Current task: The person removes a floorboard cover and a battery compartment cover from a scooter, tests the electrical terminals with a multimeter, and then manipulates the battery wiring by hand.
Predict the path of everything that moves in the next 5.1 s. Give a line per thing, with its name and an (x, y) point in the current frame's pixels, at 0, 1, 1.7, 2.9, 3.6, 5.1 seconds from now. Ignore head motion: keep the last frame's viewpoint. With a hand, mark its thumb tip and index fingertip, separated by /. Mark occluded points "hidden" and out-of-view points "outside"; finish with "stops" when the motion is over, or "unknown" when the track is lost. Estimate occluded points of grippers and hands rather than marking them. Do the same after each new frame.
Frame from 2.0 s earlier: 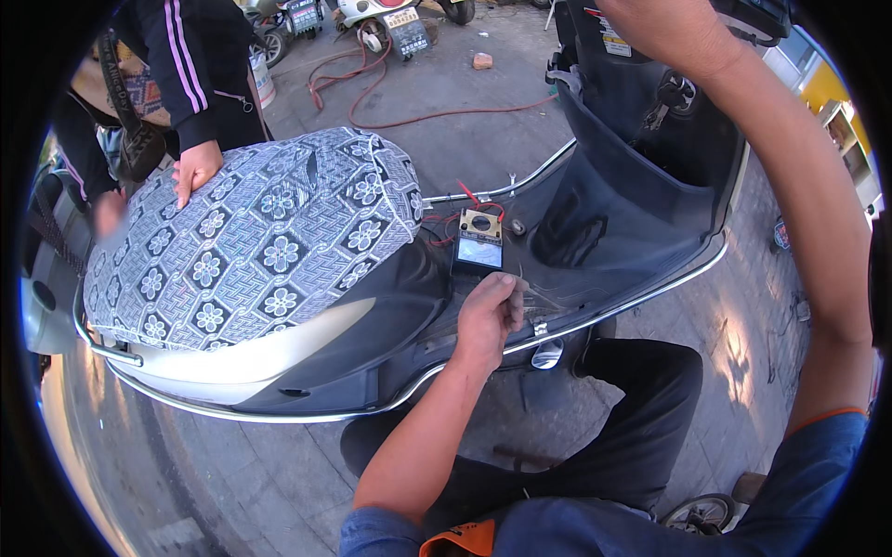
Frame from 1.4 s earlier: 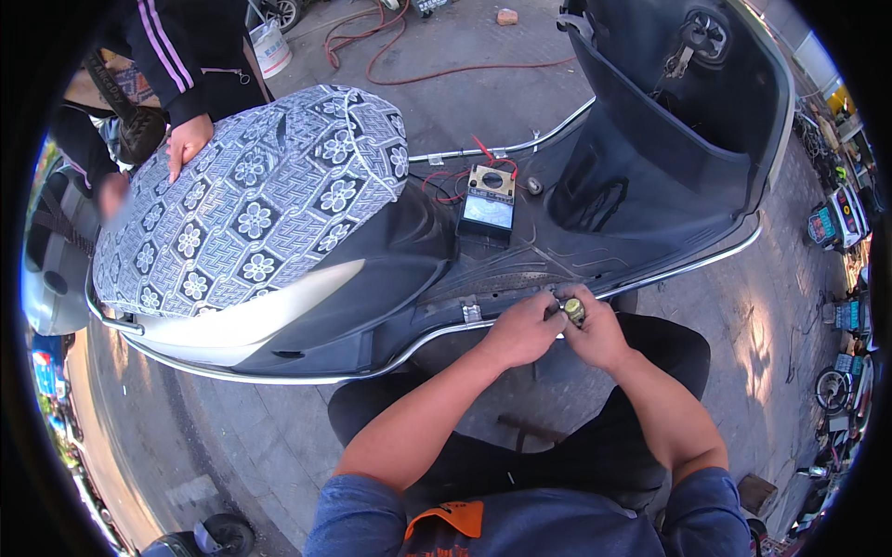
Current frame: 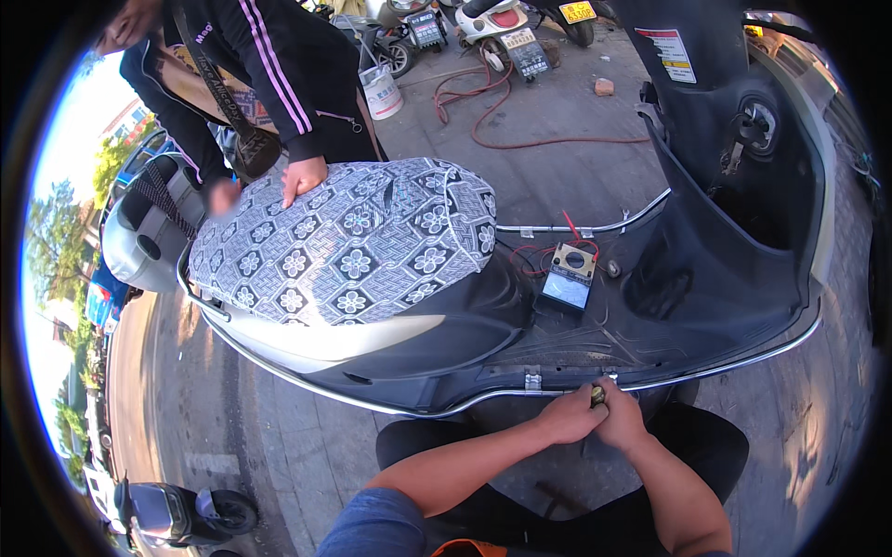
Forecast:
analog multimeter with test leads: (569, 278) (569, 278) (568, 269) (623, 477) (452, 434) (549, 462)
yellow-handled screwdriver: (596, 395) (590, 380) (582, 407) (596, 398) (615, 489) (618, 464)
left hand: (604, 407)/(589, 397) (602, 334)/(609, 308) (582, 299)/(550, 254) outside/(520, 426) (487, 487)/(400, 416) (524, 544)/(527, 433)
right hand: (588, 409)/(594, 388) (593, 400)/(600, 375) (591, 422)/(589, 398) (570, 424)/(573, 368) (607, 528)/(566, 501) (608, 477)/(612, 466)

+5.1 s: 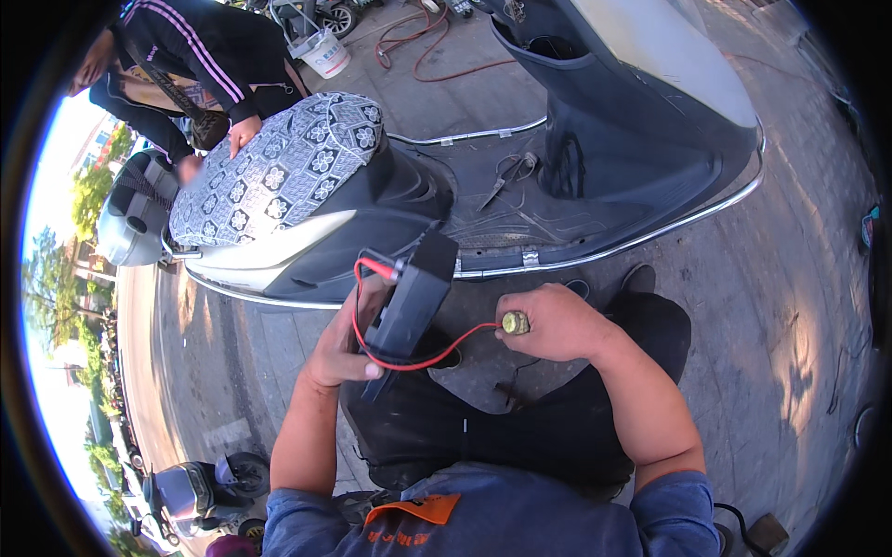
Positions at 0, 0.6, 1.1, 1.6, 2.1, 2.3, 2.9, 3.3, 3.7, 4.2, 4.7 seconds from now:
analog multimeter with test leads: (411, 299) (470, 327) (464, 282) (490, 267) (494, 268) (502, 270) (494, 283) (495, 317) (517, 313) (526, 311) (501, 281)
yellow-handled screwdriver: (514, 323) (502, 305) (494, 305) (511, 284) (515, 282) (526, 273) (522, 275) (520, 298) (524, 293) (527, 274) (494, 264)
left hand: (381, 372)/(397, 279) (459, 370)/(474, 305) (471, 321)/(440, 269) (488, 315)/(450, 264) (492, 318)/(458, 267) (476, 296)/(454, 263) (441, 277)/(455, 277) (459, 280)/(470, 281) (464, 278)/(478, 280) (458, 263)/(478, 273) (425, 292)/(440, 289)
right hand: (503, 336)/(509, 326) (491, 320)/(491, 298) (495, 310)/(492, 291) (485, 296)/(496, 275) (487, 293)/(496, 272) (500, 287)/(509, 267) (498, 289)/(505, 269) (490, 315)/(501, 289) (498, 307)/(503, 287) (501, 290)/(502, 266) (477, 286)/(470, 261)

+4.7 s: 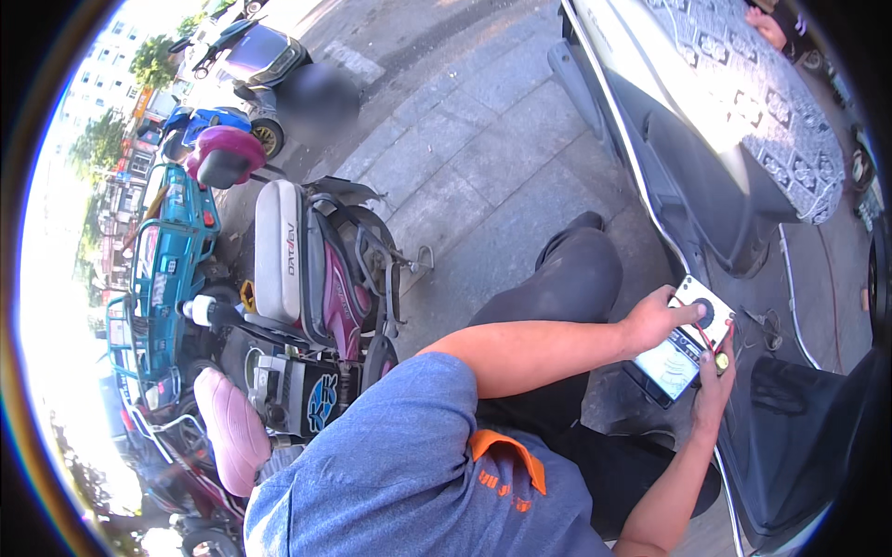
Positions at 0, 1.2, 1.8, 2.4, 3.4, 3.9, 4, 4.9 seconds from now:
analog multimeter with test leads: (682, 341) (256, 191) (260, 223) (266, 229) (444, 291) (444, 291) (444, 291) (454, 228)
yellow-handled screwdriver: (722, 362) (719, 364) (709, 381) (665, 391) (651, 392) (678, 393) (669, 391) hidden
left hand: (702, 307)/(692, 307) (224, 184)/(239, 165) (255, 230)/(243, 254) (248, 228)/(232, 241) (375, 103)/(351, 75) (388, 239)/(372, 221) (421, 259)/(408, 245) (470, 273)/(433, 266)
right hand: (706, 354)/(715, 327) (712, 352)/(720, 346) (703, 374)/(715, 365) (660, 389)/(673, 377) (640, 397)/(654, 390) (665, 388)/(669, 390) (656, 386)/(660, 387) (640, 393)/(644, 388)

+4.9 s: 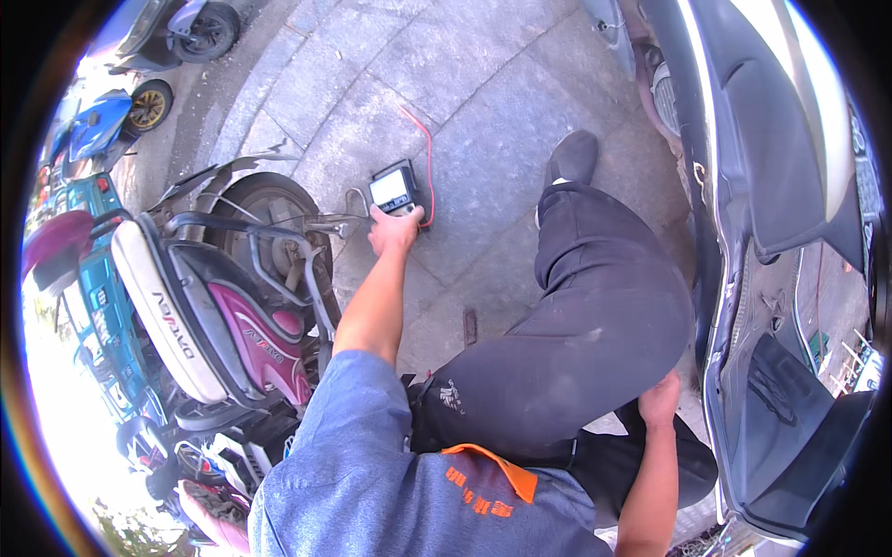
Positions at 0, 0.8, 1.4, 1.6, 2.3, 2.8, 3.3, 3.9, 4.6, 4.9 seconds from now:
analog multimeter with test leads: (394, 192) hidden (161, 439) (161, 478) hidden hidden hidden hidden hidden hidden
yellow-handled screwdriver: hidden (681, 364) (693, 405) (697, 414) (711, 431) (678, 423) (642, 421) (637, 413) (624, 420) (626, 418)
metal scissors: (774, 310) (774, 310) (774, 310) (774, 310) (774, 310) (768, 289) (639, 351) (613, 348) (583, 344) (583, 344)
small round metal socket part: (778, 322) (778, 322) (778, 322) (778, 322) (778, 322) (778, 322) (778, 322) (778, 322) (769, 296) (770, 302)
left hand: (421, 213)/(370, 207) (127, 311)/(96, 305) (161, 269)/(149, 284) (136, 275)/(115, 298) (775, 348)/(776, 329) (757, 279)/(764, 266) (641, 332)/(640, 319) (571, 322)/(569, 312) (762, 295)/(772, 290) (766, 302)/(768, 297)
right hand: (643, 370)/(647, 364) (671, 359)/(678, 353) (688, 401)/(698, 396) (692, 408)/(704, 403) (703, 438)/(710, 429) (659, 427)/(664, 411) (609, 448)/(605, 435) (603, 434)/(598, 424) stops

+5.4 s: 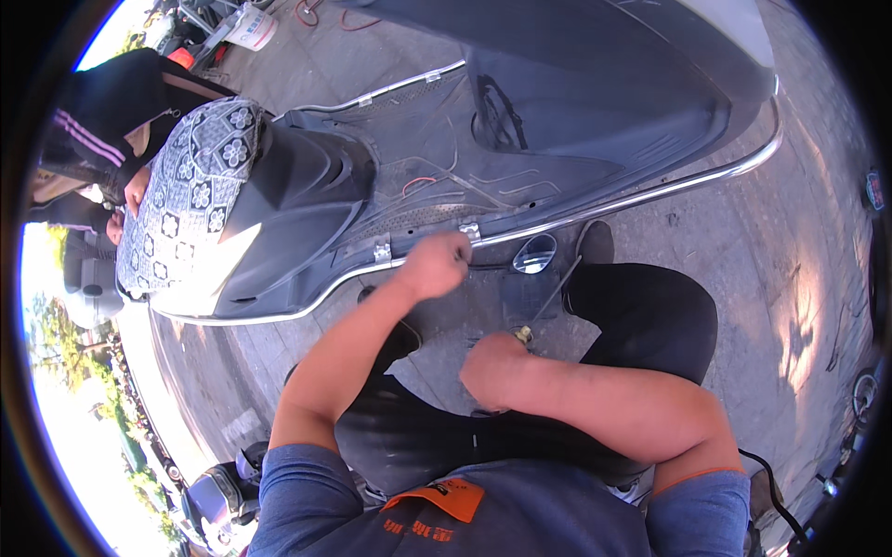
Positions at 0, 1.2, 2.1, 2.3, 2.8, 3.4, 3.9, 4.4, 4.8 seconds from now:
yellow-handled screwdriver: (524, 333) (515, 326) (515, 328) (520, 324) (502, 290) (493, 321) (488, 337) (502, 344) (522, 341)
small round metal socket part: (461, 253) hidden hidden (462, 357) (462, 357) (462, 357) (462, 357) (462, 357) hidden
black rubber floorboard mat: (429, 162) (429, 162) (429, 162) (429, 162) (411, 154) (428, 74) (433, 51) (468, 119) (481, 90)
left hand: (457, 265)/(460, 258) (432, 193)/(432, 182) (441, 306)/(430, 301) (391, 248)/(408, 257) (365, 191)/(375, 209) (425, 127)/(413, 134) (431, 139)/(414, 86) (406, 153)/(411, 93) (422, 130)/(429, 80)
right hand: (495, 392)/(492, 387) (484, 379)/(484, 374) (490, 382)/(488, 375) (489, 380)/(491, 368) (455, 335)/(459, 314) (437, 221)/(436, 200) (475, 347)/(490, 331) (501, 355)/(507, 338) (471, 317)/(477, 307)

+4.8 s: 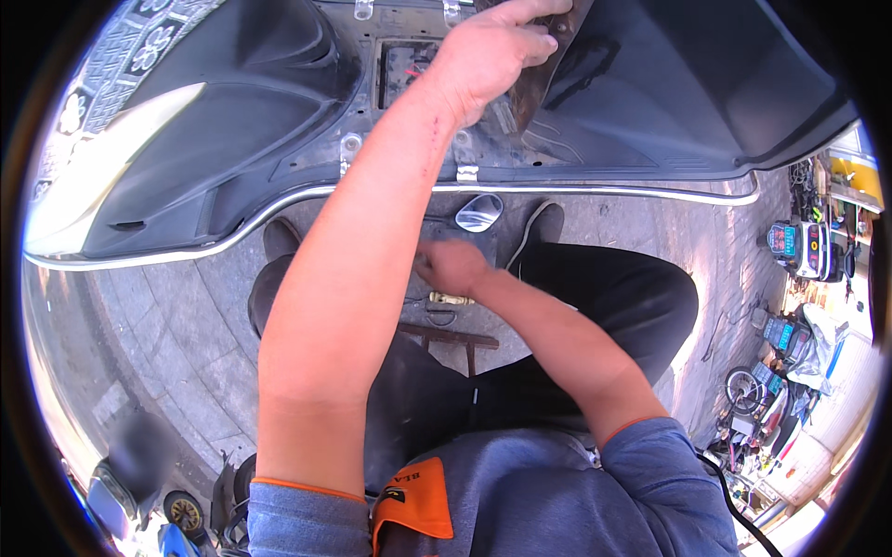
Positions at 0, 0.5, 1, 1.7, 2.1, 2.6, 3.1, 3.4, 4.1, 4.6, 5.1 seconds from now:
black rubber floorboard mat: (555, 42) outside outside outside outside outside outside outside outside (521, 2) (521, 2)
red battery wire with connector: (415, 74) (415, 74) (415, 74) (415, 74) (415, 74) (415, 74) (426, 85) stops
left hand: (552, 49)/(566, 10) (579, 101)/(556, 21) (579, 108)/(558, 19) (546, 100)/(537, 20) (545, 104)/(531, 19) (555, 105)/(548, 23) (552, 79)/(567, 25) (537, 37)/(549, 21) (509, 35)/(522, 26) (415, 77)/(412, 74) (413, 80)/(407, 79)
right hand: (422, 269)/(427, 258) (451, 131)/(471, 98) (465, 148)/(481, 122) (472, 196)/(460, 188) (447, 182)/(438, 173) (400, 112)/(407, 105) (439, 72)/(449, 68) (446, 86)/(452, 80) (439, 88)/(438, 82) (432, 87)/(430, 86) (430, 81)/(430, 80)

